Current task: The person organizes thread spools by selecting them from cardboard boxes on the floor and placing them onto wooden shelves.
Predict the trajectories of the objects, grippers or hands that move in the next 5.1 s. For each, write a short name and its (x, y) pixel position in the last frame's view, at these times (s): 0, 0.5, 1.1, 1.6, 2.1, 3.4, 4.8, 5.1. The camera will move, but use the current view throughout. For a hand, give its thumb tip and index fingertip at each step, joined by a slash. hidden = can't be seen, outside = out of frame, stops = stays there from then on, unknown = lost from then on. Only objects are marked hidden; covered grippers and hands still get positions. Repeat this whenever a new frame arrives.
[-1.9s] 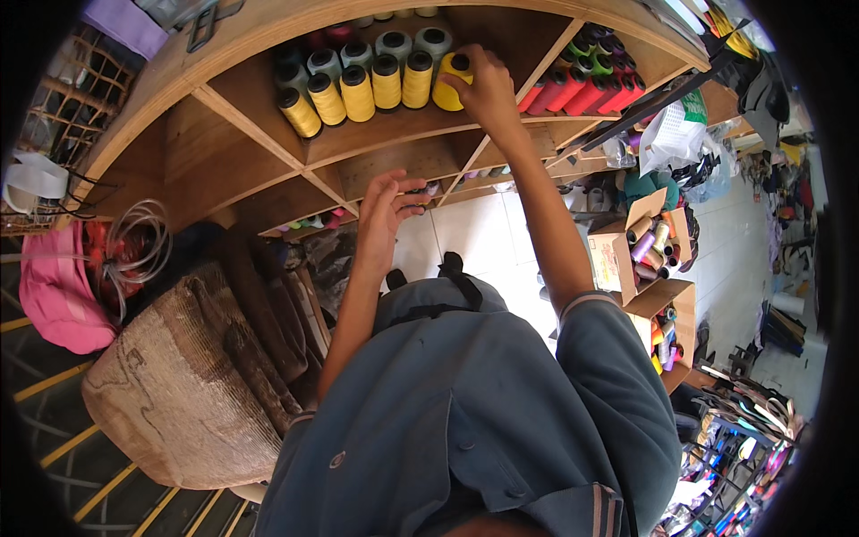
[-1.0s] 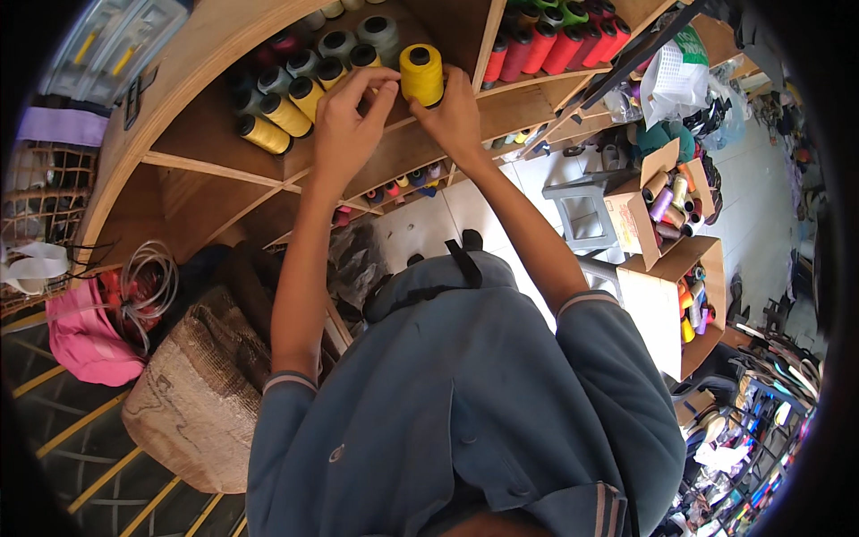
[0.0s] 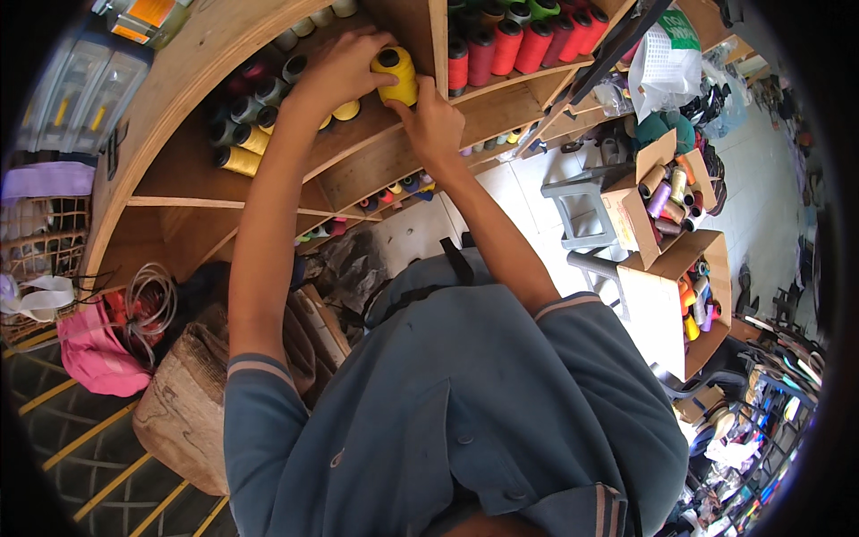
large grey thread spool: hidden hidden (351, 63) (360, 54) (373, 23) (372, 37) stops
left hand: (392, 75)/(389, 45) (389, 68)/(394, 39) (344, 32)/(337, 7) (352, 47)/(355, 17) (370, 34)/(381, 4) (346, 128)/(324, 94) (194, 43)/(192, 32) (185, 42)/(183, 33)
right hand: (390, 103)/(419, 85) (411, 123)/(413, 106) (417, 137)/(420, 112) (457, 196)/(461, 180) (468, 210)/(473, 197) (470, 219)/(470, 203) (354, 141)/(352, 121) (352, 143)/(349, 124)

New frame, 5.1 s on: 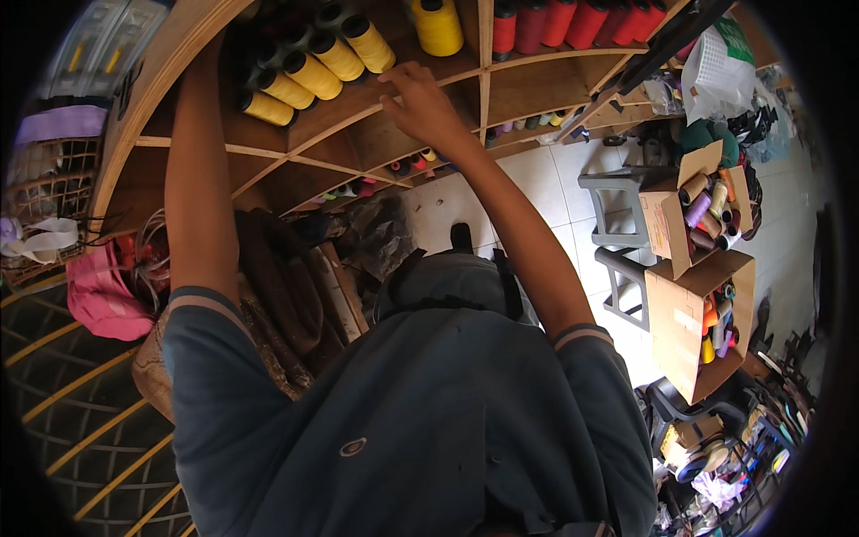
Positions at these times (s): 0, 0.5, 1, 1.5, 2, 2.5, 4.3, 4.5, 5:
right hand: (385, 99)/(384, 78) (364, 110)/(359, 91) (388, 99)/(385, 81) (389, 83)/(391, 67) (393, 83)/(393, 66) (390, 85)/(393, 66) stops

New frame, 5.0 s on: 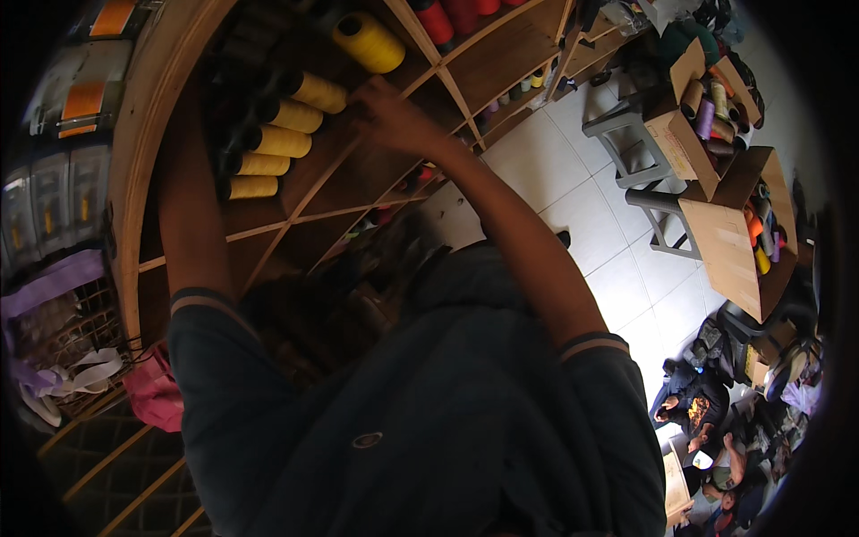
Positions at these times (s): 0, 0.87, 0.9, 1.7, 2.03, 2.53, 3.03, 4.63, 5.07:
bright orange spool with orange core: hidden hidden hidden hidden hidden (752, 226) (752, 226) (735, 227) (745, 184)
left hand: (222, 9)/outside (221, 24)/(220, 13) (229, 18)/(228, 7) outside outside (460, 117)/(454, 80) (716, 183)/(725, 199) (732, 223)/(735, 209) (746, 188)/(743, 178)
right hand: (354, 125)/(349, 102) (354, 128)/(347, 105) (357, 126)/(350, 103) (357, 125)/(351, 103) (357, 121)/(350, 103) (502, 98)/(477, 81) (701, 244)/(721, 205) (739, 264)/(751, 248) (741, 275)/(749, 269)

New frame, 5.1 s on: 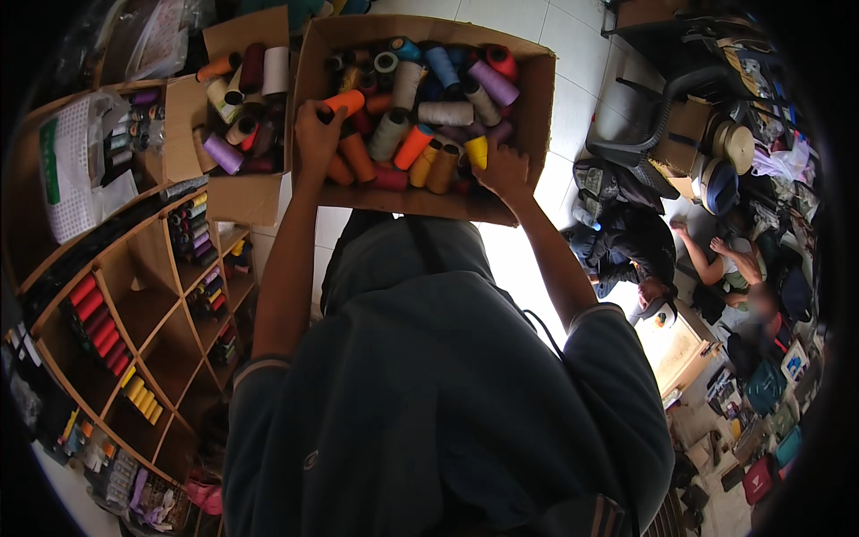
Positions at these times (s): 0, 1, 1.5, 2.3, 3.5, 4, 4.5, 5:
bright orange spool with orange core: (344, 103) (341, 128) (343, 129) (341, 126) (366, 129) stops
bright orange spool with blue core: (412, 146) (414, 152) (430, 159) (416, 161) (427, 135) (436, 136) (445, 138) (445, 138)
slim orange thread spool: (338, 169) (338, 169) (338, 169) (338, 169) (338, 169) (338, 169) (307, 167) (292, 186)
orange thread spool: hidden hidden hidden hidden hidden (395, 153) (297, 224) (259, 252)
thick orange thread spool: (357, 157) (357, 157) (357, 157) (357, 157) (393, 185) (354, 188) (215, 275) (157, 404)
left hand: (345, 110)/(326, 109) (360, 181)/(349, 180) (354, 158)/(335, 137) (344, 138)/(317, 133) (418, 203)/(418, 176) (400, 208)/(406, 176) (340, 255)/(319, 225) (278, 284)/(279, 258)
right hand: (473, 170)/(492, 144) (427, 164)/(423, 144) (422, 158)/(417, 148) (396, 158)/(398, 156) (432, 141)/(429, 129) (363, 114)/(358, 111) (334, 152)/(327, 140) (339, 140)/(334, 120)

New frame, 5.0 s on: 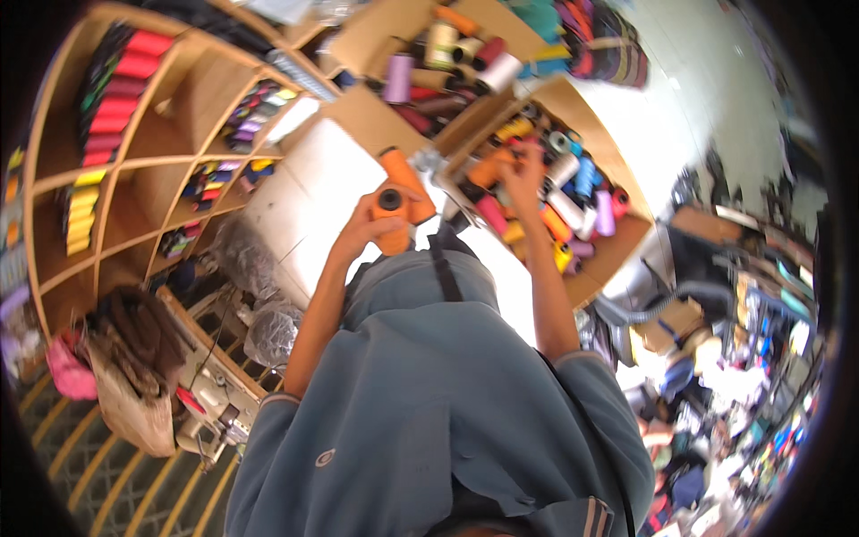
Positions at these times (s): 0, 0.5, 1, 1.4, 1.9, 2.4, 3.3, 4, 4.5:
slim orange thread spool: (490, 168) (267, 213) (171, 238) (105, 230) (69, 245) (72, 251) (79, 244) stops
orange thread spool: (405, 184) (222, 238) (169, 275) (130, 254) (117, 252) (111, 260) (82, 231) stops
thick orange thread spool: (391, 222) (231, 274) (185, 301) (142, 275) (127, 271) (118, 279) (95, 281) (87, 271) (83, 221)
left hand: (401, 225)/(413, 205) (230, 271)/(261, 231) (181, 299)/(197, 266) (138, 277)/(153, 248) (123, 271)/(138, 245) (119, 277)/(130, 252) (97, 275)/(99, 251) (94, 263)/(93, 247) (111, 232)/(107, 228)
right hand: (503, 164)/(514, 149) (335, 143)/(327, 143) (218, 189)/(218, 194) (141, 209)/(144, 201) (90, 239)/(84, 227) (92, 242)/(85, 230) (93, 232)/(88, 213) (107, 269)/(101, 252) (96, 224)/(90, 205)

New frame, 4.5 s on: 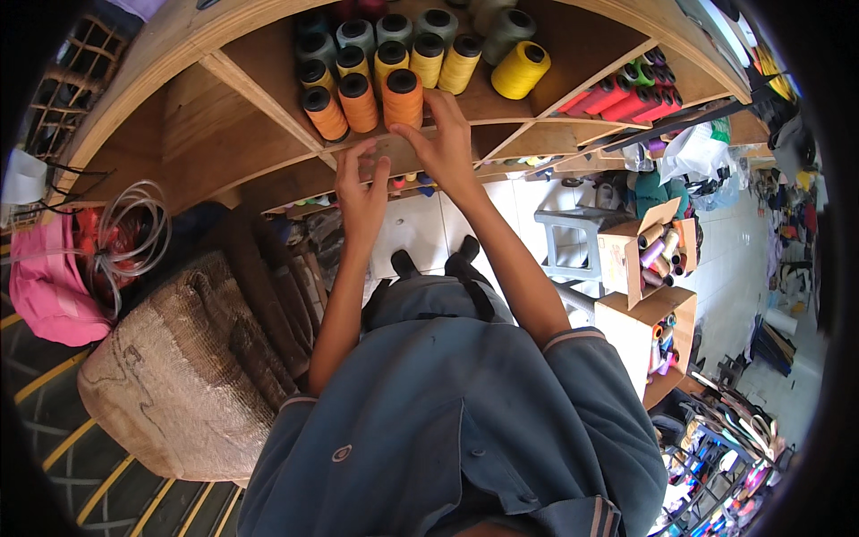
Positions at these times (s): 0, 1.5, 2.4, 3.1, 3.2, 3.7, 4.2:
orange thread spool: (678, 233) (678, 233) (671, 226) (679, 234) (675, 252) (665, 304) (667, 310)
grey-green thread spool: hidden (646, 340) (646, 340) (646, 340) (646, 340) (643, 336) (664, 304)
left hand: (385, 159)/(375, 143) (635, 336)/(639, 313) (671, 221)/(673, 218) (678, 236)/(678, 223) (671, 253)/(671, 242) (664, 309)/(660, 294) (665, 316)/(662, 302)
right hand: (394, 128)/(416, 93) (628, 320)/(635, 305) (654, 364)/(643, 352) (632, 367)/(633, 363) (618, 354)/(619, 350) (632, 340)/(641, 331) (647, 321)/(650, 313)

